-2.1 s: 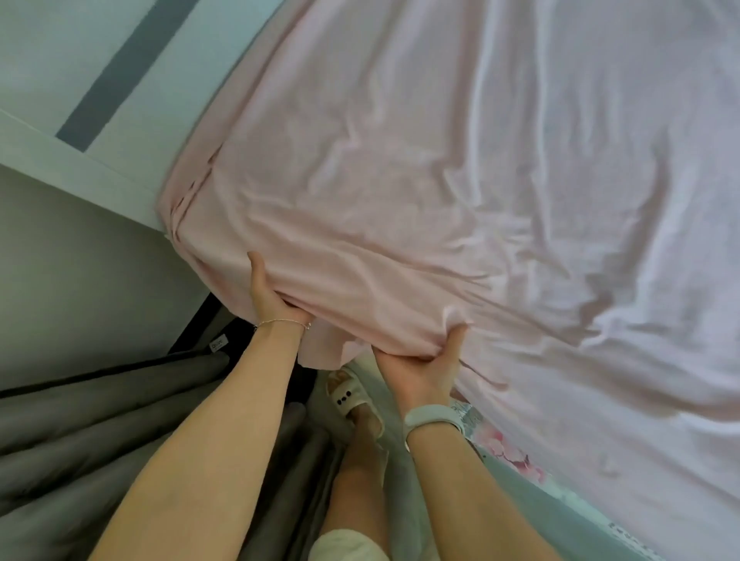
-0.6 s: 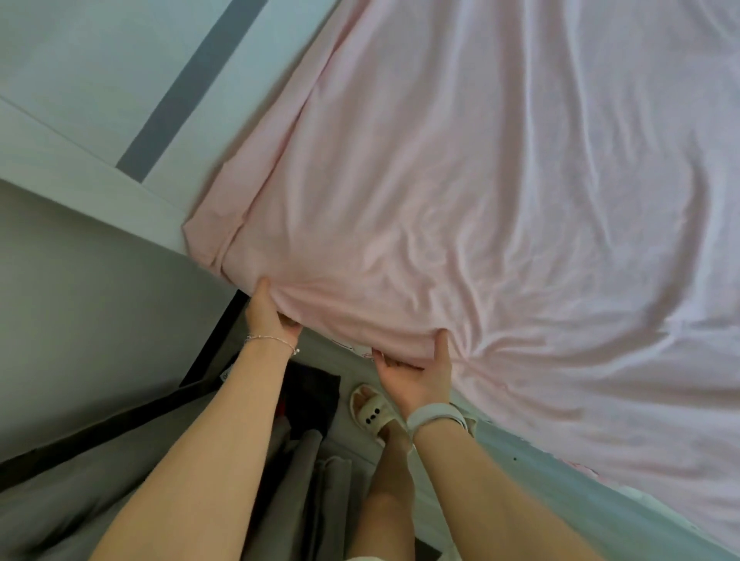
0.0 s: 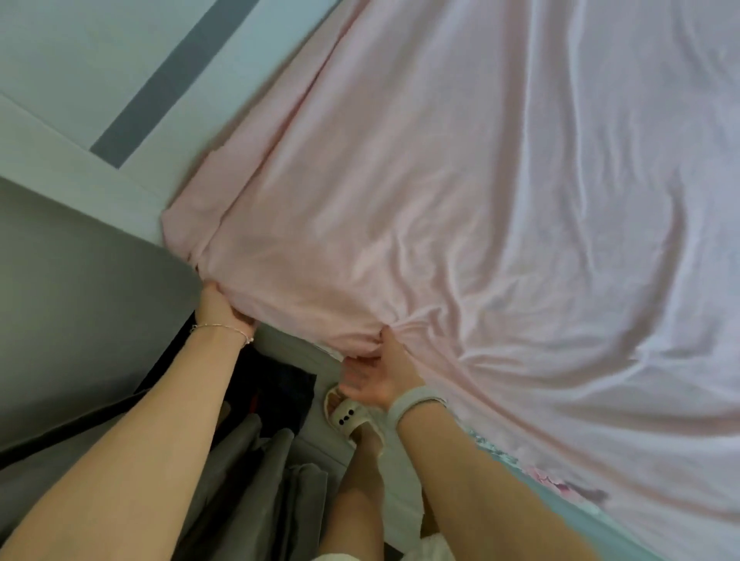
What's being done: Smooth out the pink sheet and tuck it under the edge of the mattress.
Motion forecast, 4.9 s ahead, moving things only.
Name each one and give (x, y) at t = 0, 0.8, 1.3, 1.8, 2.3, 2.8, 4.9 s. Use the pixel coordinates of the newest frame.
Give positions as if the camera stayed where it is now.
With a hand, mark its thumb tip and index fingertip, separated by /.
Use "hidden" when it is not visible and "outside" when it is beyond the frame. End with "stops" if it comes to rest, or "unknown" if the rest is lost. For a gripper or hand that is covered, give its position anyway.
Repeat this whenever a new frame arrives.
pink bed sheet: (509, 220) (504, 197) (502, 94) (484, 75) (444, 105) (421, 90) (493, 34)
left hand: (220, 269)/(238, 263) (284, 281)/(305, 282) (247, 206)/(257, 222) (253, 216)/(211, 183) (221, 237)/(216, 254) (230, 219)/(229, 220) (350, 88)/(335, 89)
right hand: (377, 321)/(348, 345) (381, 305)/(378, 304) (287, 212)/(264, 186) (277, 169)/(242, 145) (261, 177)/(235, 166) (215, 156)/(228, 177) (341, 45)/(352, 53)

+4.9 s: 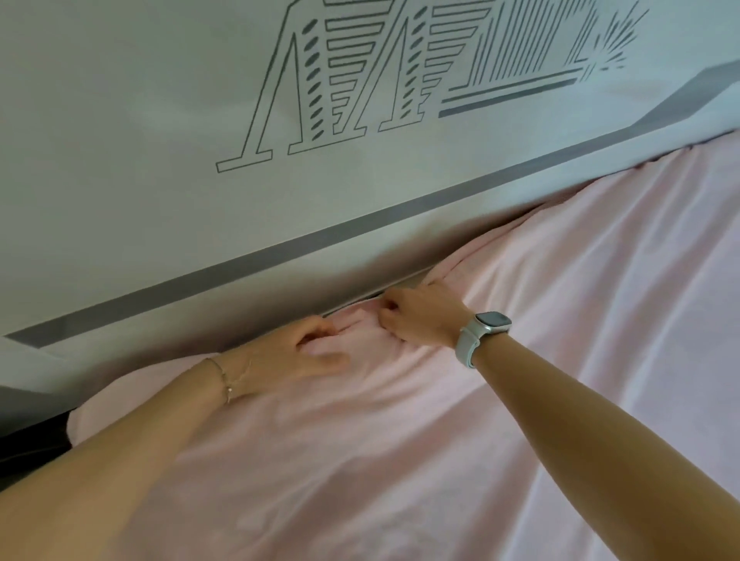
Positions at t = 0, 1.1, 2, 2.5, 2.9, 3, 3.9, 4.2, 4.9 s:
pink bed sheet: (532, 405) (552, 374) (537, 447) (540, 457) (481, 437) (488, 407) (377, 458) (346, 474) (349, 535)
left hand: (356, 363)/(347, 345) (335, 329)/(346, 347) (273, 270)/(268, 279) (332, 434)/(326, 394) (231, 365)/(199, 362) (218, 367)/(192, 364) (72, 437)/(70, 406) (119, 410)/(130, 399) (93, 460)/(134, 463)
right hand: (381, 302)/(389, 310) (359, 284)/(377, 296) (410, 320)/(419, 347) (404, 320)/(418, 352) (341, 286)/(340, 275) (335, 302)/(335, 284) (127, 519)/(150, 457) outside/(122, 501) outside

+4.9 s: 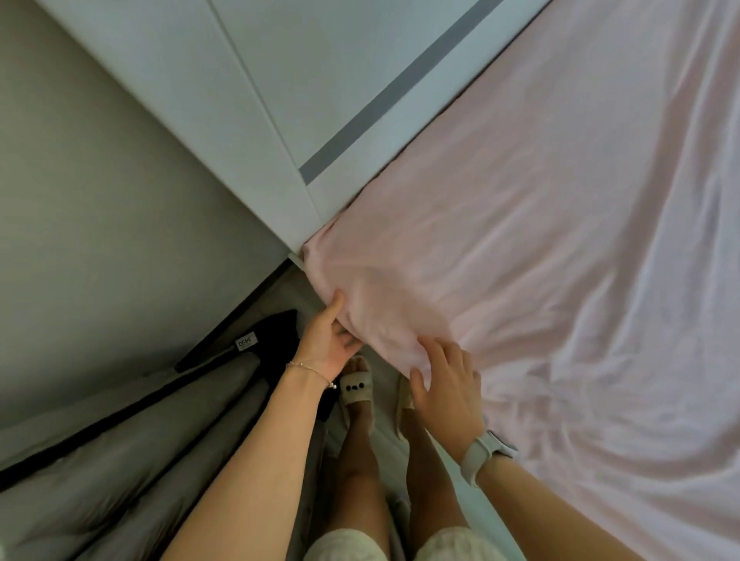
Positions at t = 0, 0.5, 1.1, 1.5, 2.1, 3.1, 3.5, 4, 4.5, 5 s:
pink bed sheet: (567, 254) (560, 264) (556, 238) (551, 225) (535, 227) (557, 278) (571, 289) (574, 319) (605, 350) (621, 350)
left hand: (341, 285)/(359, 287) (308, 232)/(371, 226) (306, 247)/(312, 246) (321, 235)/(326, 240) (326, 247)/(323, 243) (338, 284)/(343, 285) (343, 291)/(343, 287) (415, 365)/(416, 364) (440, 390)/(440, 399) (490, 432)/(479, 423)
right hand: (410, 366)/(416, 336) (388, 322)/(418, 278) (383, 304)/(386, 286) (376, 230)/(358, 200) (356, 239)/(340, 202) (415, 402)/(426, 353) (480, 467)/(475, 434) (517, 485)/(541, 449) (547, 522)/(553, 515) outside/(624, 555)

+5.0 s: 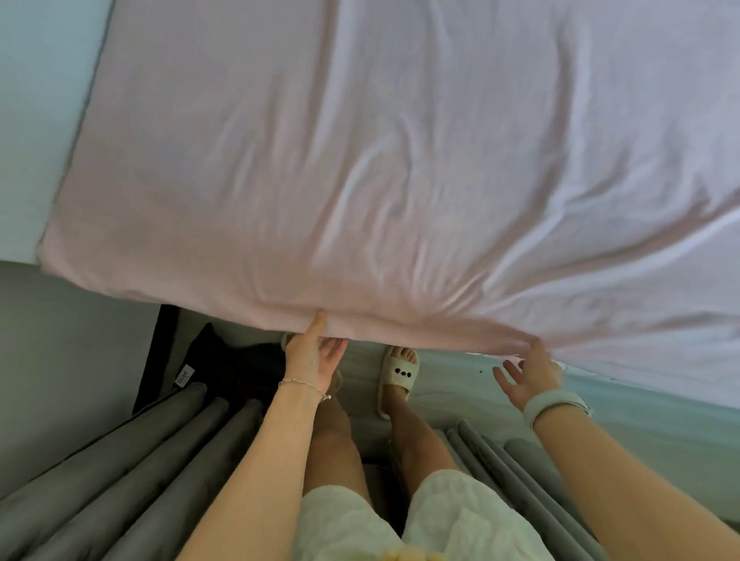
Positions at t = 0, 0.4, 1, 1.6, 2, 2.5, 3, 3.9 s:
pink bed sheet: (405, 174) (437, 186) (492, 166) (433, 109) (362, 73) outside outside outside
left hand: (332, 313)/(330, 312) (358, 336)/(362, 349) (446, 242)/(430, 199) (313, 196)/(309, 192) (173, 103)/(154, 86) outside outside outside
right hand: (525, 342)/(516, 344) (543, 383)/(539, 389) (510, 260)/(508, 226) (435, 211)/(444, 176) (234, 98)/(248, 69) outside outside outside

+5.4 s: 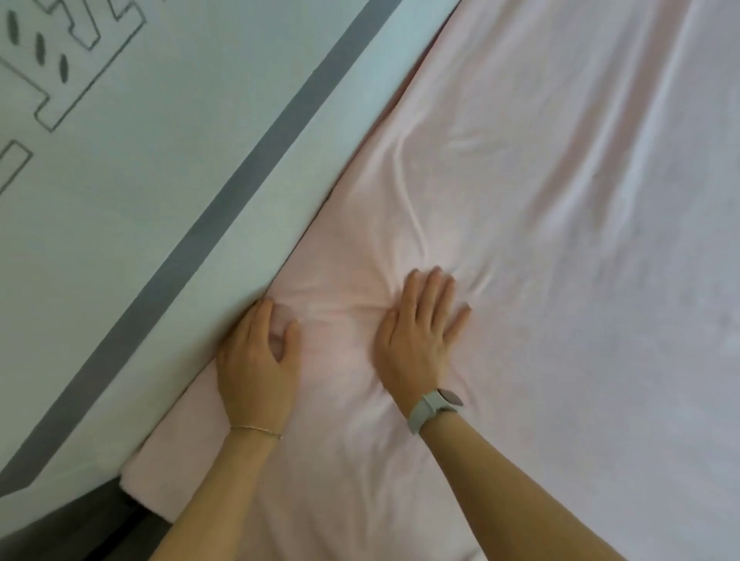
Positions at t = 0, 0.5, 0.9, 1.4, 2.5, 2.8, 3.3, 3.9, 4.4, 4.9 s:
pink bed sheet: (532, 289) (524, 378) (499, 446) (508, 511) (495, 451) (506, 492) (476, 489) (602, 531) outside outside
left hand: (294, 320)/(273, 305) (198, 434)/(165, 429) (150, 455)/(164, 449) (123, 469)/(108, 497) (310, 524)/(266, 474) (313, 513)/(293, 460) (239, 494)/(180, 465) outside outside outside
right hand: (392, 311)/(408, 276) (348, 439)/(346, 392) (353, 469)/(358, 418) outside/(173, 513) (455, 551)/(483, 507) outside/(458, 543) outside outside outside outside

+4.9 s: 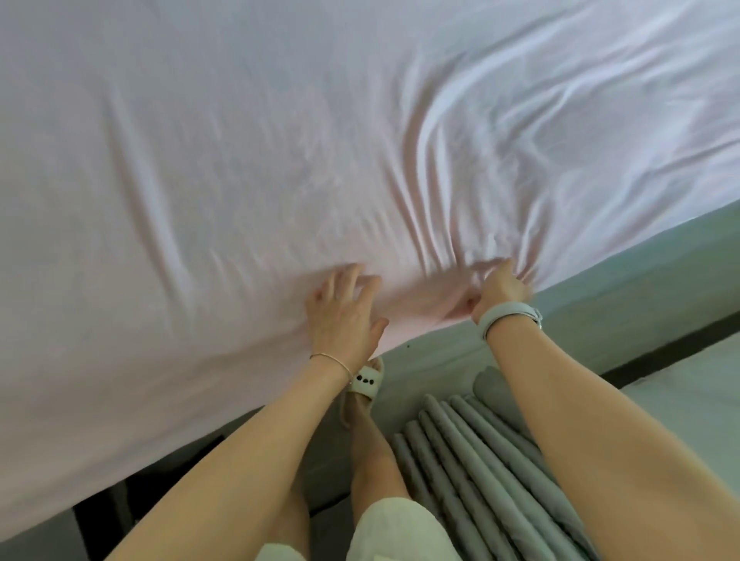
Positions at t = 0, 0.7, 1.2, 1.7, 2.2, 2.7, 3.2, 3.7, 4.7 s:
pink bed sheet: (335, 191) (334, 195) (313, 199) (264, 200) (206, 229) (186, 253) (194, 257) (284, 200) (369, 169)
left hand: (382, 314)/(375, 278) (315, 362)/(319, 365) (311, 364)/(313, 367) (243, 347)/(252, 360) (218, 390)/(173, 351) (120, 413)/(148, 406) (104, 411)/(142, 400) (332, 333)/(334, 328) (343, 328)/(348, 328)
right hand: (505, 258)/(500, 281) (452, 307)/(452, 309) (485, 326)/(481, 318) (417, 303)/(413, 306) (298, 358)/(277, 317) (343, 337)/(337, 342) (384, 312)/(371, 324) (488, 257)/(477, 272) (478, 274)/(466, 278)

